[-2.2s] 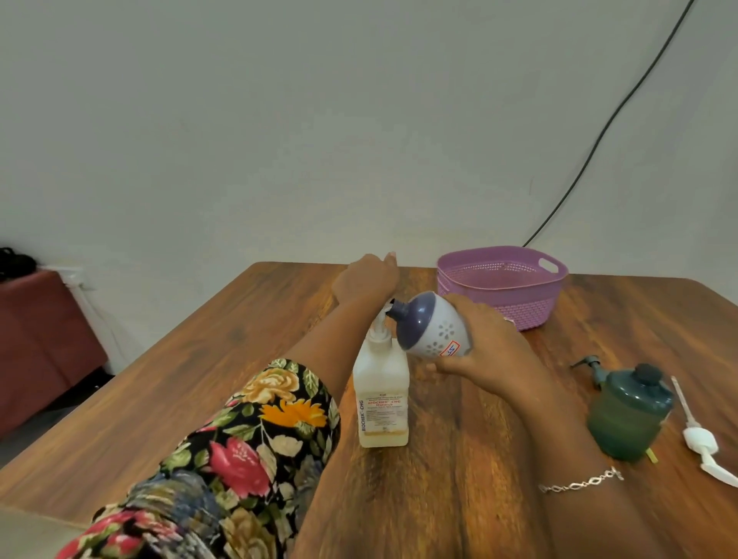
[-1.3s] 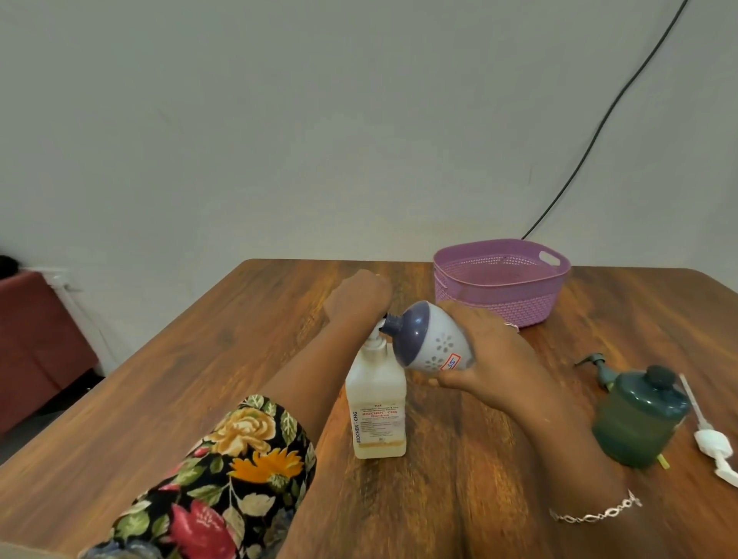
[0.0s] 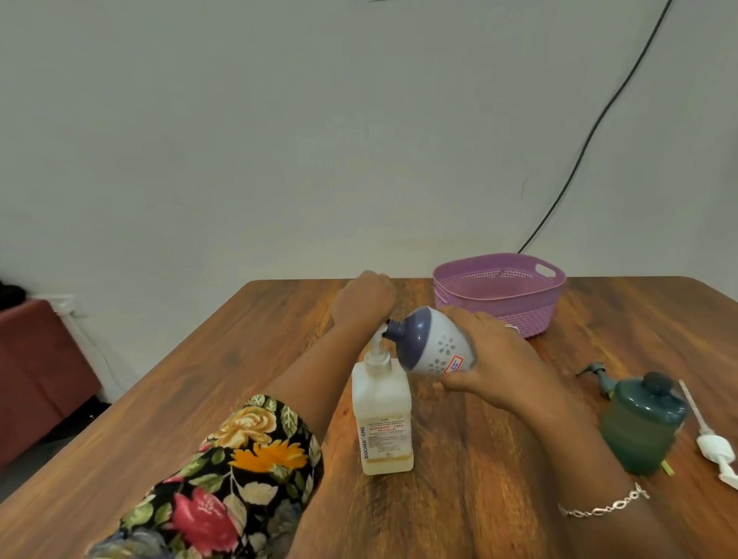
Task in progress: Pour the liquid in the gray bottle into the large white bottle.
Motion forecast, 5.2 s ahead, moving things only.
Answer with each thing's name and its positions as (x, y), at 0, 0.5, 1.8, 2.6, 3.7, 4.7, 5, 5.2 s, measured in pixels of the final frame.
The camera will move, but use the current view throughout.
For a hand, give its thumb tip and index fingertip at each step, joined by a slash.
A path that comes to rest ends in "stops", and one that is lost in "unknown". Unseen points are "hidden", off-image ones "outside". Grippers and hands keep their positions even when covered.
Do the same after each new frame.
right hand: (428, 379)/(433, 306) (429, 385)/(434, 311) (431, 383)/(431, 310) (428, 393)/(425, 322) (426, 390)/(426, 319) (430, 389)/(424, 320) (430, 385)/(427, 313) (429, 395)/(424, 325)

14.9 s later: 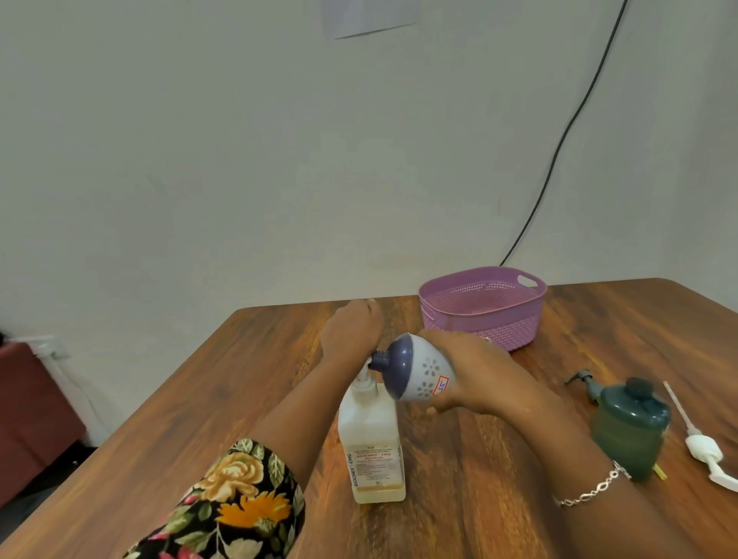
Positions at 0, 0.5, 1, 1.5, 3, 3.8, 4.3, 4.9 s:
gray bottle with purple top: (428, 371) (427, 376) (427, 376) (428, 379) (428, 369) (428, 376) (429, 377) (430, 400)
left hand: (365, 296)/(368, 323) (364, 300)/(369, 327) (365, 299)/(367, 328) (367, 299)/(369, 327) (367, 289)/(374, 315) (370, 298)/(375, 323) (368, 299)/(374, 326) (384, 277)/(387, 288)
right hand: (421, 405)/(411, 336) (422, 407)/(411, 341) (422, 411)/(414, 346) (421, 411)/(413, 345) (420, 406)/(411, 335) (422, 414)/(412, 346) (423, 414)/(413, 346) (416, 428)/(421, 360)

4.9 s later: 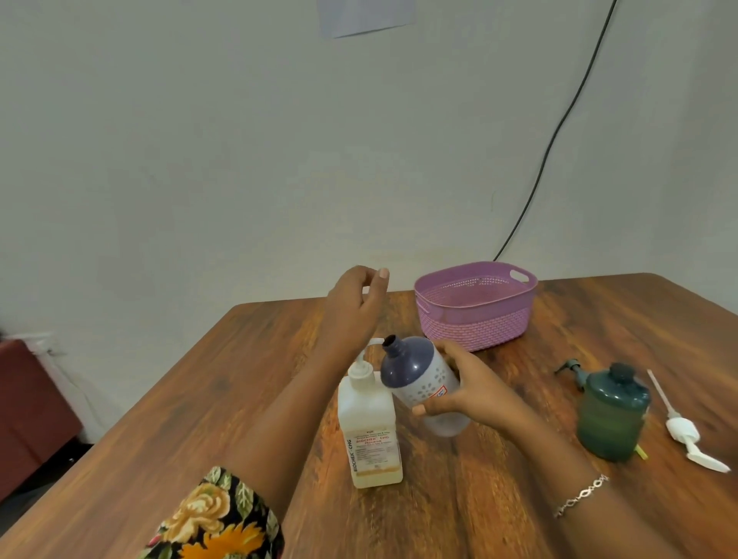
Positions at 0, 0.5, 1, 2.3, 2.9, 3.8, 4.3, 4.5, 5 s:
gray bottle with purple top: (426, 385) (440, 378) (440, 386) (298, 397) (306, 398) (303, 400) (303, 402) (304, 403) (309, 411)
large white pump bottle: (369, 429) (369, 429) (369, 429) (363, 433) (362, 435) (356, 437) (362, 437) stops
left hand: (381, 268)/(384, 279) (442, 361)/(417, 326) (472, 391)/(423, 345) (327, 381)/(282, 362) (329, 387)/(290, 362) (331, 384)/(285, 362) (332, 389)/(291, 370) (333, 389)/(292, 372) (333, 401)/(296, 376)
right hand: (412, 412)/(417, 348) (425, 399)/(434, 346) (438, 413)/(437, 346) (341, 386)/(354, 343) (342, 382)/(369, 321) (349, 382)/(357, 330) (365, 352)/(347, 348) (358, 344)/(337, 349) (333, 353)/(346, 373)

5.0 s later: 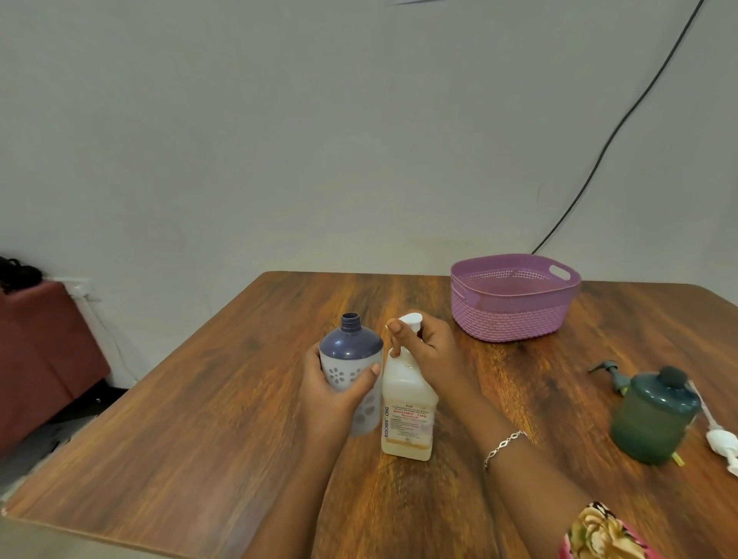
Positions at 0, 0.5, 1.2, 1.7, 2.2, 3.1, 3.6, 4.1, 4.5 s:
gray bottle with purple top: (353, 375) (347, 378) (370, 380) (372, 378) (372, 377) (377, 373) stops
large white pump bottle: (408, 403) (415, 392) (423, 383) stops
left hand: (378, 367)/(341, 340) (375, 373)/(335, 340) (395, 378)/(364, 341) (402, 376)/(376, 339) (399, 377)/(378, 339) (407, 371)/(383, 331) (407, 371)/(386, 334) stops
right hand: (384, 321)/(393, 342) (392, 308)/(394, 333) (436, 253)/(396, 294) (380, 272)/(407, 285) (382, 306)/(397, 314) (384, 316)/(383, 326) (374, 314)/(386, 324) (366, 310)/(389, 328) (376, 324)/(394, 332)

